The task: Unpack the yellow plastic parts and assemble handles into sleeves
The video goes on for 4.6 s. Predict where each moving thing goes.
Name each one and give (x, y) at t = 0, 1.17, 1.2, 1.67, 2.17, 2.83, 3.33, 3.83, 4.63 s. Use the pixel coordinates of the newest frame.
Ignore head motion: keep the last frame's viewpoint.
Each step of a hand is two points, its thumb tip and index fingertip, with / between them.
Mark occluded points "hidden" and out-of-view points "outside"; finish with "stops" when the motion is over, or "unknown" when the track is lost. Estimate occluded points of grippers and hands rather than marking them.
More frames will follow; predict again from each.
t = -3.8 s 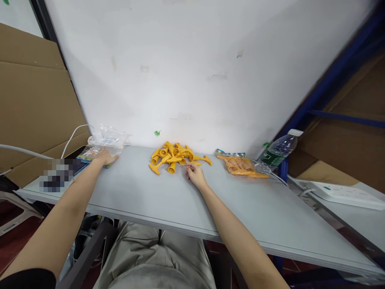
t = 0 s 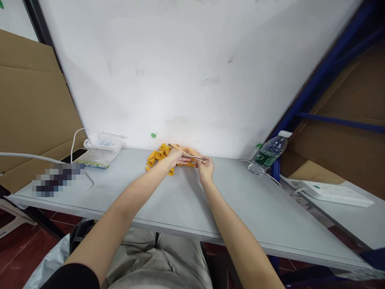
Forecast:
clear plastic bag with colorful header: (188, 153) (187, 122) (186, 122) (174, 141) (170, 151) (167, 157) (167, 162) stops
left hand: (189, 152)/(192, 152) (171, 107)/(176, 110) (169, 105)/(175, 108) (159, 150)/(159, 151) (155, 154)/(156, 155) (153, 153)/(151, 158) (154, 153)/(152, 152) (158, 159)/(154, 146) (157, 160)/(153, 148)
right hand: (194, 158)/(202, 158) (210, 133)/(203, 141) (209, 133)/(201, 143) (186, 147)/(186, 151) (183, 155)/(185, 158) unknown

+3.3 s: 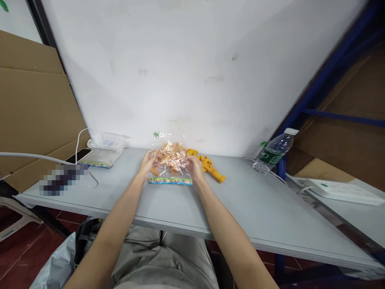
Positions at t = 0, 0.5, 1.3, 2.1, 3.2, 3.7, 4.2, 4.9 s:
clear plastic bag with colorful header: (171, 161) (173, 162) (171, 163) (178, 161) (114, 133) hidden hidden (105, 152)
left hand: (158, 152)/(156, 151) (162, 158)/(157, 145) (161, 159)/(156, 147) (159, 159)/(161, 153) (106, 147)/(114, 139) unknown
right hand: (188, 154)/(188, 159) (188, 153)/(187, 150) (184, 158)/(188, 147) (192, 157)/(198, 146) (181, 160)/(188, 147) (177, 166)/(178, 152) (175, 166)/(172, 159) (173, 163)/(169, 162)

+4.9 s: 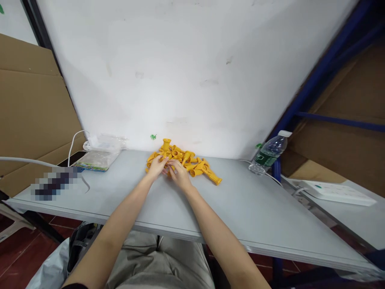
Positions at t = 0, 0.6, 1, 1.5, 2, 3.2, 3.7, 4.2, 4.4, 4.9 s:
yellow T-shaped corkscrew handle: (165, 159) (158, 158) (158, 159) (155, 157) (155, 156) (153, 155) (153, 156) (153, 156) (152, 156) (129, 157)
yellow flared plastic sleeve: (167, 146) (172, 156) (172, 159) (171, 159) (172, 160) (169, 161) (168, 161) (169, 162) (169, 164) (172, 162)
left hand: (168, 157)/(167, 158) (160, 161)/(160, 152) (160, 160)/(161, 151) (156, 158)/(157, 151) (156, 158)/(158, 150) (153, 158)/(154, 150) (153, 162)/(157, 157) (153, 161)/(157, 156) (151, 160)/(154, 156) (127, 160)/(131, 158)
right hand: (170, 166)/(165, 164) (178, 159)/(181, 152) (180, 158)/(179, 155) (174, 163)/(174, 155) (174, 163)/(175, 156) (172, 164)/(171, 157) (171, 165)/(168, 158) (171, 165)/(169, 158) (171, 167)/(168, 162) (175, 166)/(174, 161)

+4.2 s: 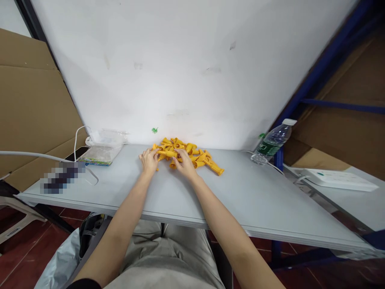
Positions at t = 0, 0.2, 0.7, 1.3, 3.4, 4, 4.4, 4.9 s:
yellow T-shaped corkscrew handle: (156, 149) (154, 149) (131, 151) (128, 148) stops
yellow flared plastic sleeve: (171, 154) (172, 156) (175, 154) (175, 155) (212, 149) stops
yellow flared plastic sleeve: (218, 169) (218, 169) (218, 169) (218, 169) (218, 169) (215, 170) (180, 155) (176, 156)
left hand: (156, 154)/(159, 149) (153, 153)/(157, 149) (130, 154)/(133, 152) (129, 156)/(131, 149) (149, 156)/(153, 153) (151, 153)/(155, 150) (172, 156)/(175, 148) (166, 158)/(169, 151)
right hand: (173, 158)/(172, 151) (174, 159)/(171, 154) (178, 158)/(176, 153) (177, 159)/(175, 154) (210, 152)/(214, 151) (210, 167)/(210, 168) (181, 157)/(178, 155) (181, 157)/(177, 153)

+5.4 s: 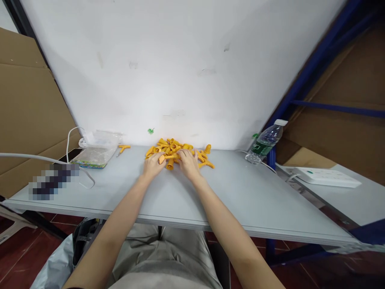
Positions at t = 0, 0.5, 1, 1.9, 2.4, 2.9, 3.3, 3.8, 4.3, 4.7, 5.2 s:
yellow T-shaped corkscrew handle: (162, 159) (161, 159) (161, 159) (143, 146) (140, 150) (137, 149) (134, 149) (134, 146) (127, 147) stops
yellow flared plastic sleeve: (173, 157) (172, 157) (174, 156) (211, 150) (219, 153) (216, 150) (212, 149) stops
left hand: (163, 160)/(165, 153) (162, 160)/(164, 154) (163, 161)/(164, 154) (152, 153)/(149, 145) (146, 149)/(140, 148) unknown
right hand: (180, 158)/(175, 154) (177, 159)/(172, 153) (180, 158)/(174, 154) (210, 150)/(213, 150) (218, 157)/(220, 157) (212, 157)/(212, 153) (210, 156)/(208, 153) (213, 160)/(210, 159) (212, 160)/(209, 159) (210, 158)/(208, 159) (208, 159)/(207, 161)

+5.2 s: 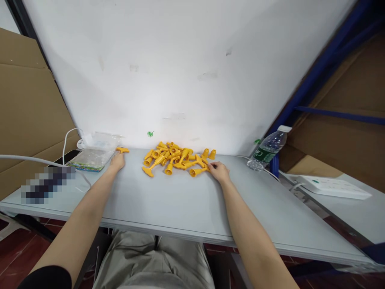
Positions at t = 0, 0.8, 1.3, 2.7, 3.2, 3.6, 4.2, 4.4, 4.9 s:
yellow corkscrew handle with sleeve: hidden hidden (189, 164) (165, 163) (165, 163) (165, 162) (165, 162) stops
left hand: (122, 160)/(125, 154) (140, 157)/(143, 151) (142, 159)/(146, 153) (160, 166)/(163, 158) (160, 166)/(161, 159) (160, 166)/(160, 159) (159, 165)/(160, 158) (158, 165)/(159, 157) (157, 164)/(157, 156)
right hand: (208, 164)/(207, 166) (201, 162)/(198, 156) (196, 164)/(189, 161) (170, 163)/(167, 160) (176, 163)/(171, 161) (174, 163)/(170, 161) (175, 164)/(171, 160) (171, 165)/(169, 161) (178, 161)/(175, 157)

